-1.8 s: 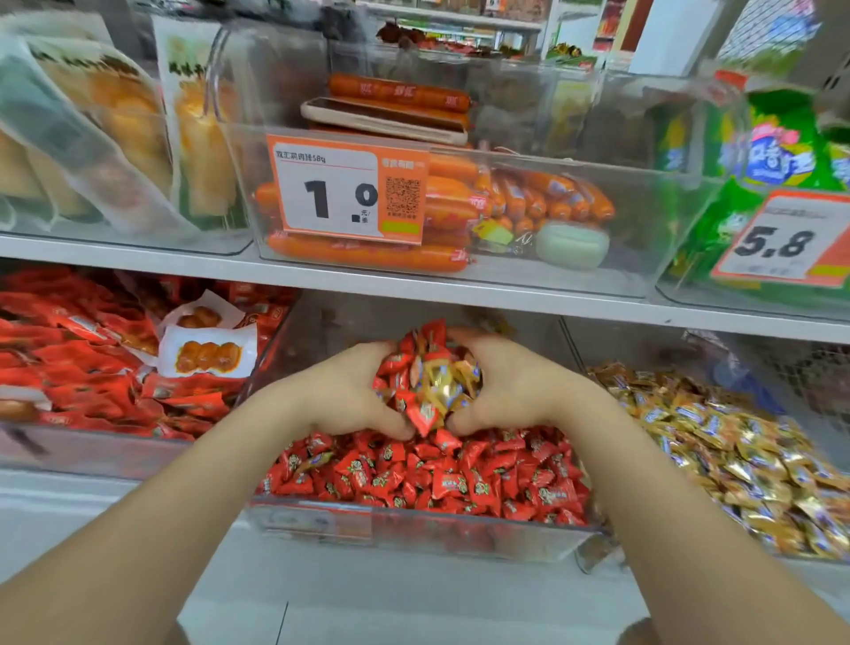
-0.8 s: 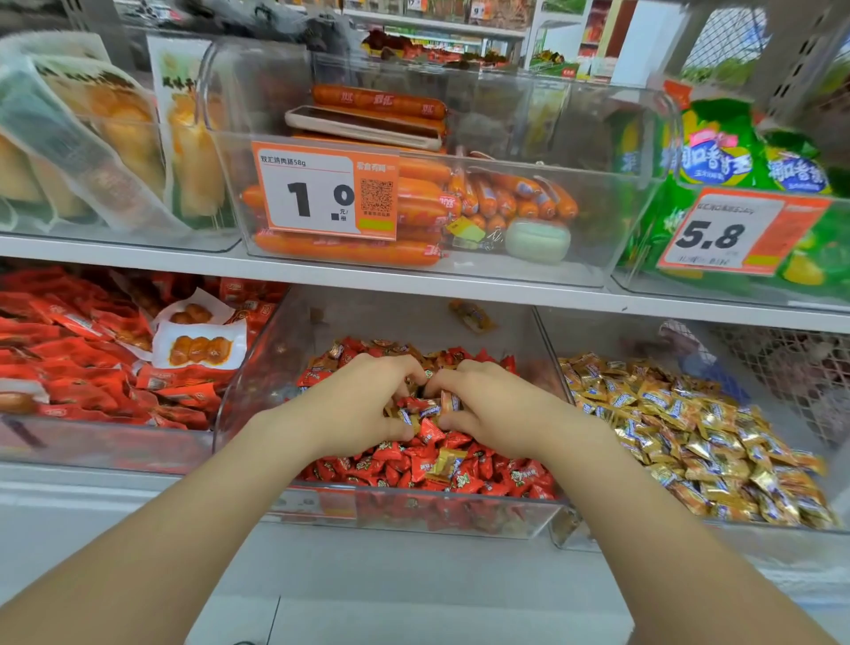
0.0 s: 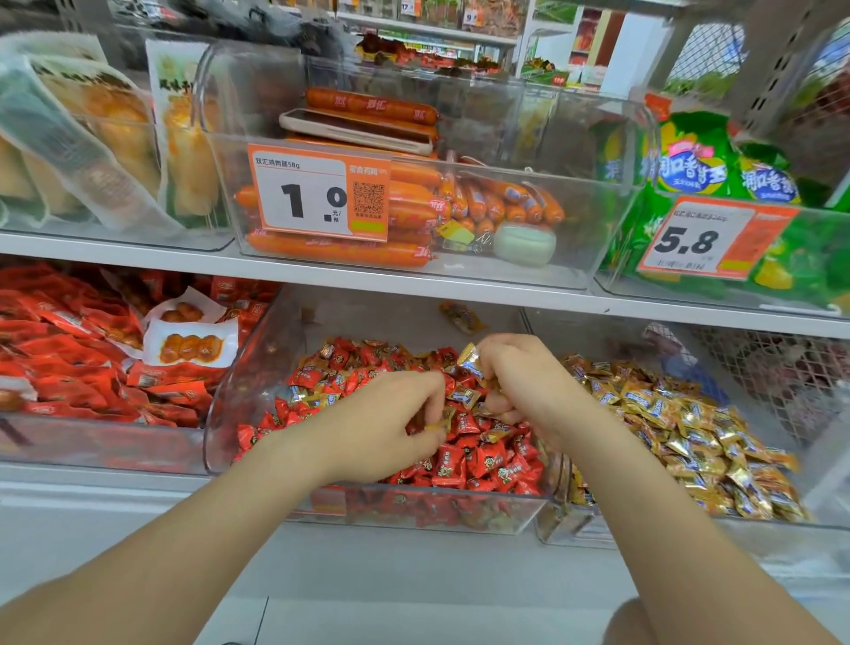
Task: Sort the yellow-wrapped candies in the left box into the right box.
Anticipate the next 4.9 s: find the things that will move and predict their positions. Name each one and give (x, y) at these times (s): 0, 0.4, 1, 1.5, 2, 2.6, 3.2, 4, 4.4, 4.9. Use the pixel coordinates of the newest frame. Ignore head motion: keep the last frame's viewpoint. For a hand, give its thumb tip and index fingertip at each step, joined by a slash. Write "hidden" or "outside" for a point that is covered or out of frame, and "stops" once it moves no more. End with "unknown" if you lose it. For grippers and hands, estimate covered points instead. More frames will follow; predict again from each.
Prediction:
small bunch of gold-wrapped candies: (473, 362) (502, 364) (514, 397) (490, 389) (414, 379) (435, 371) (390, 399) (575, 358) (669, 392) hidden
small bunch of gold-wrapped candies: hidden hidden hidden hidden (376, 410) (370, 387) (360, 352) (430, 350) (637, 382) hidden
left hand: (447, 434)/(430, 424) (420, 381)/(444, 375) (436, 390)/(434, 390) (370, 372)/(381, 382) (373, 410)/(373, 409) (371, 385)/(374, 378) (352, 350)/(358, 346) (426, 357)/(427, 364) (635, 381)/(641, 379) (576, 386)/(569, 394)
right hand: (490, 370)/(491, 373) (459, 354)/(488, 380) (468, 411)/(487, 404) (467, 381)/(493, 395) (393, 385)/(395, 385) (412, 363)/(428, 388) (392, 401)/(398, 389) (568, 355)/(570, 374) (673, 403)/(662, 364) (627, 391)/(603, 388)

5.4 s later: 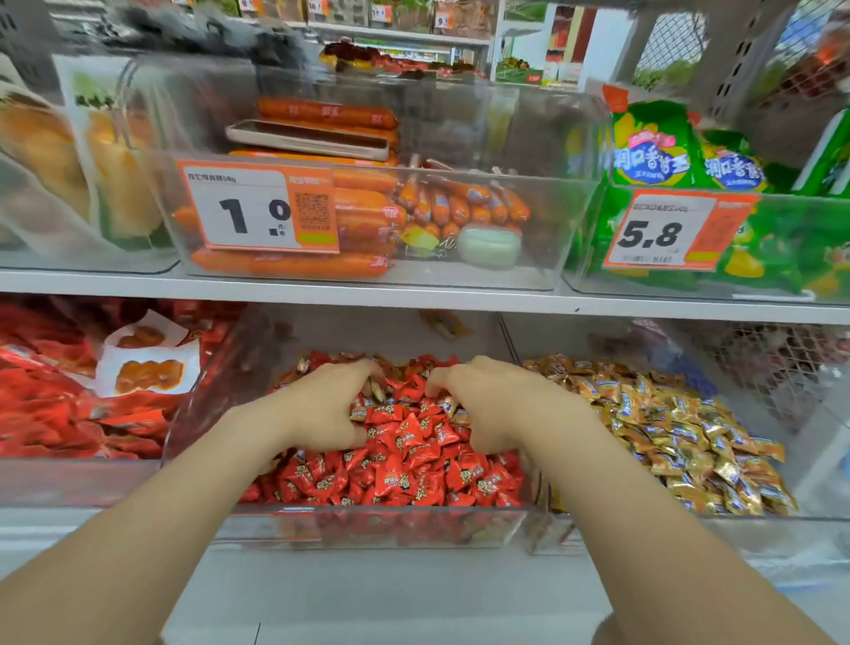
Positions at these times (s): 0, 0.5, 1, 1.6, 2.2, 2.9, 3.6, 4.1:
small bunch of gold-wrapped candies: hidden hidden hidden hidden (435, 386) (384, 385) hidden hidden
left hand: (365, 436)/(379, 377) (384, 413)/(391, 399) (339, 378)/(360, 394) (325, 442)/(316, 421) (291, 406)/(283, 431) (267, 469)/(267, 460) (321, 384)/(323, 381) (346, 397)/(338, 386)
right hand: (484, 426)/(429, 390) (431, 409)/(421, 398) (431, 371)/(451, 404) (411, 418)/(442, 423) (427, 388)/(424, 385) (369, 389)/(368, 404) (370, 350)/(392, 378) (376, 397)/(356, 374)

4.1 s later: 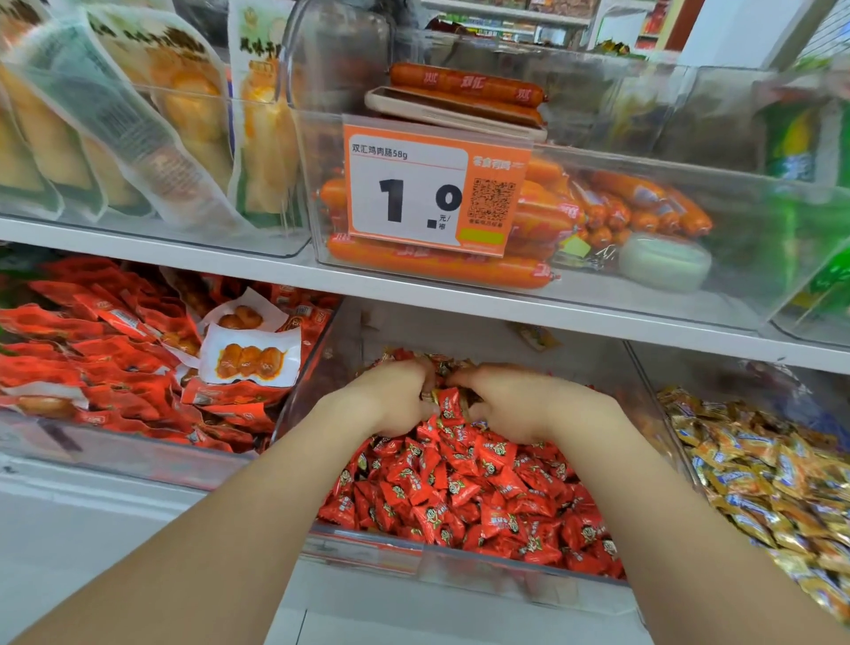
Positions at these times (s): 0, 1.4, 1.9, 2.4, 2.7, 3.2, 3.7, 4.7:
small bunch of gold-wrapped candies: hidden (543, 443) (515, 449) (524, 456) (527, 396) (483, 376) (506, 379) (566, 386)
small bunch of gold-wrapped candies: hidden (449, 410) (416, 418) (413, 454) (432, 459) hidden hidden (483, 428)
left hand: (436, 405)/(426, 391) (459, 404)/(443, 420) (438, 421)/(394, 439) (448, 473)/(443, 463) (454, 475)/(461, 474) (429, 374)/(409, 393) (432, 399)/(417, 391) (518, 403)/(531, 404)
right hand: (470, 410)/(446, 380) (510, 470)/(516, 447) (474, 458)/(479, 480) (476, 471)/(503, 479) (501, 397)/(510, 407) (476, 380)/(480, 387) (465, 419)/(429, 387) (559, 364)/(557, 355)

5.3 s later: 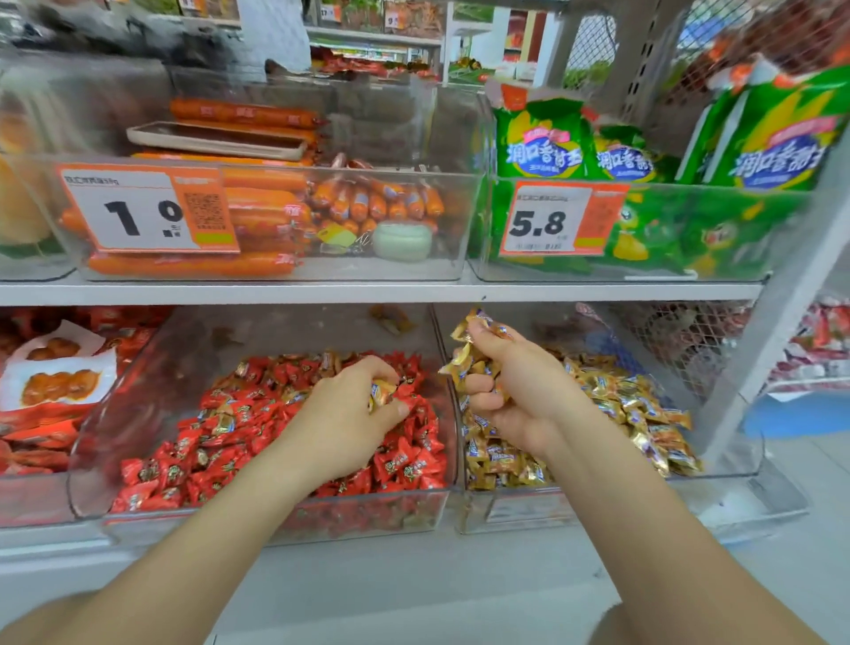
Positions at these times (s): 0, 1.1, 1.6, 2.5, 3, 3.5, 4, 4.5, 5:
handful of red and gold candies: hidden hidden (312, 380) (296, 358) (303, 444) (300, 425) (308, 435) hidden hidden
small bunch of gold-wrapped candies: hidden hidden hidden hidden hidden hidden (323, 420) (340, 406) (357, 391)
left hand: (408, 395)/(401, 380) (401, 376)/(386, 391) (290, 372)/(250, 387) (289, 310)/(293, 311) (271, 506)/(296, 396) (267, 489)/(281, 386) (287, 499)/(292, 459) (287, 493)/(298, 473) (266, 454)/(271, 458)
right hand: (468, 331)/(467, 333) (477, 366)/(447, 366) (297, 417)/(344, 359) (289, 402)/(308, 342) (347, 501)/(294, 411) (336, 477)/(296, 368) (306, 458)/(312, 410) (350, 372)/(333, 373) (330, 489)/(365, 464)

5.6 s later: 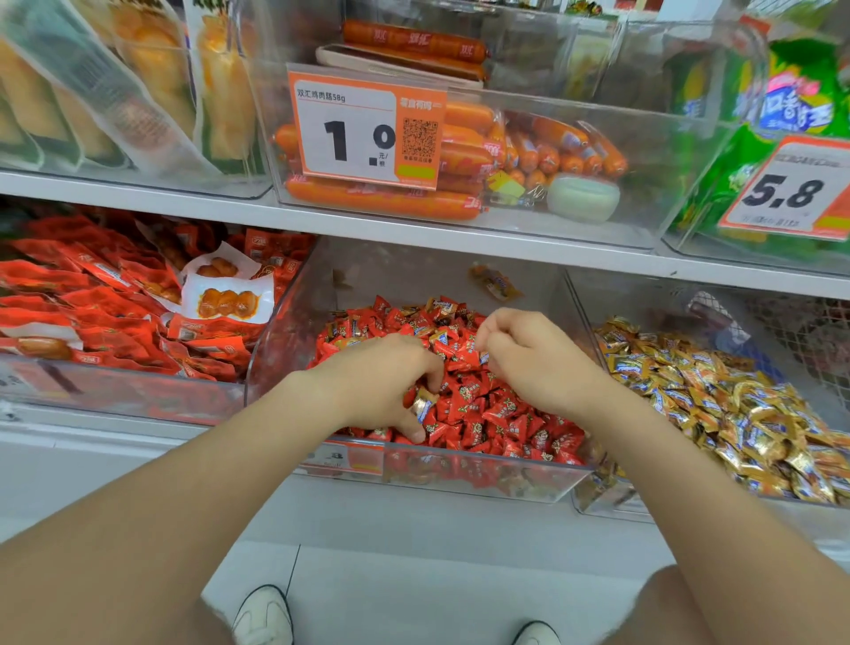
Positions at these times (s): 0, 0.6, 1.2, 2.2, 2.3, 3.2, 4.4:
small bunch of gold-wrapped candies: hidden hidden hidden hidden hidden (442, 329) (509, 339)
small bunch of gold-wrapped candies: (421, 403) (393, 378) (367, 312) hidden hidden hidden hidden
left hand: (427, 439)/(435, 390) (389, 348)/(391, 369) (384, 304)/(361, 338) (331, 342)/(351, 336) (329, 347)/(347, 345) (349, 353)/(374, 359) (417, 342)/(403, 351)
right hand: (493, 337)/(478, 350) (445, 324)/(431, 314) (455, 299)/(445, 314) (447, 304)/(433, 314) (423, 316)/(410, 320) (421, 322)/(433, 339) (478, 347)/(486, 344)

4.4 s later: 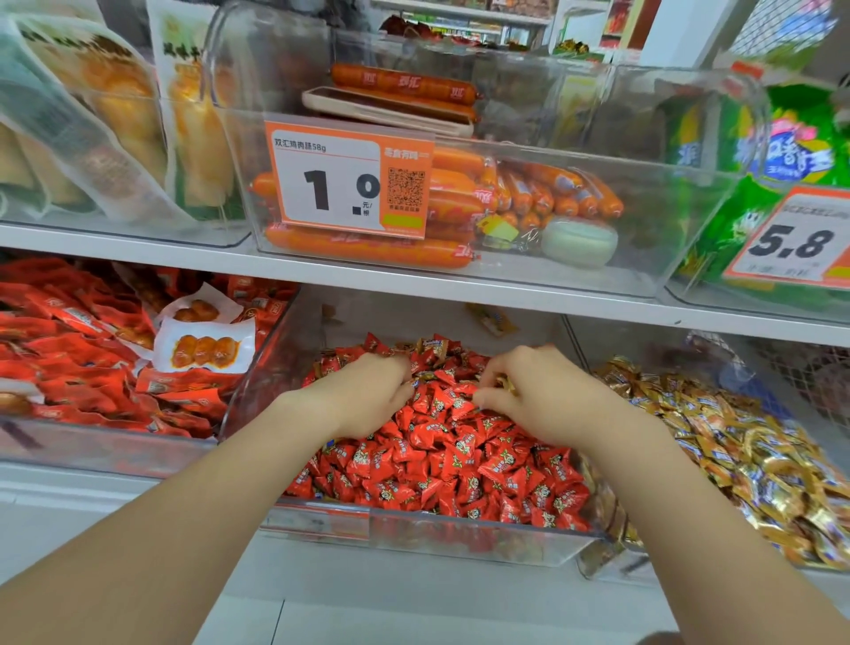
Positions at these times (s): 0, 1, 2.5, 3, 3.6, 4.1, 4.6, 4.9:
small bunch of gold-wrapped candies: (505, 384) (501, 360) (702, 430) hidden hidden hidden hidden hidden
small bunch of gold-wrapped candies: hidden (409, 358) (671, 440) hidden hidden hidden hidden hidden
handful of red and gold candies: hidden hidden hidden hidden (411, 357) (404, 357) (434, 348) (472, 441)
left hand: (409, 386)/(394, 396) (415, 343)/(422, 343) (694, 432)/(702, 434) (714, 447)/(682, 401) (379, 356)/(367, 378) (386, 320)/(382, 346) (426, 302)/(422, 292) (462, 432)/(456, 381)
right hand: (473, 393)/(481, 389) (495, 366)/(481, 363) (682, 446)/(679, 392) (745, 407)/(717, 391) (425, 364)/(435, 334) (381, 407)/(400, 342) (415, 421)/(427, 309) (489, 502)/(453, 383)

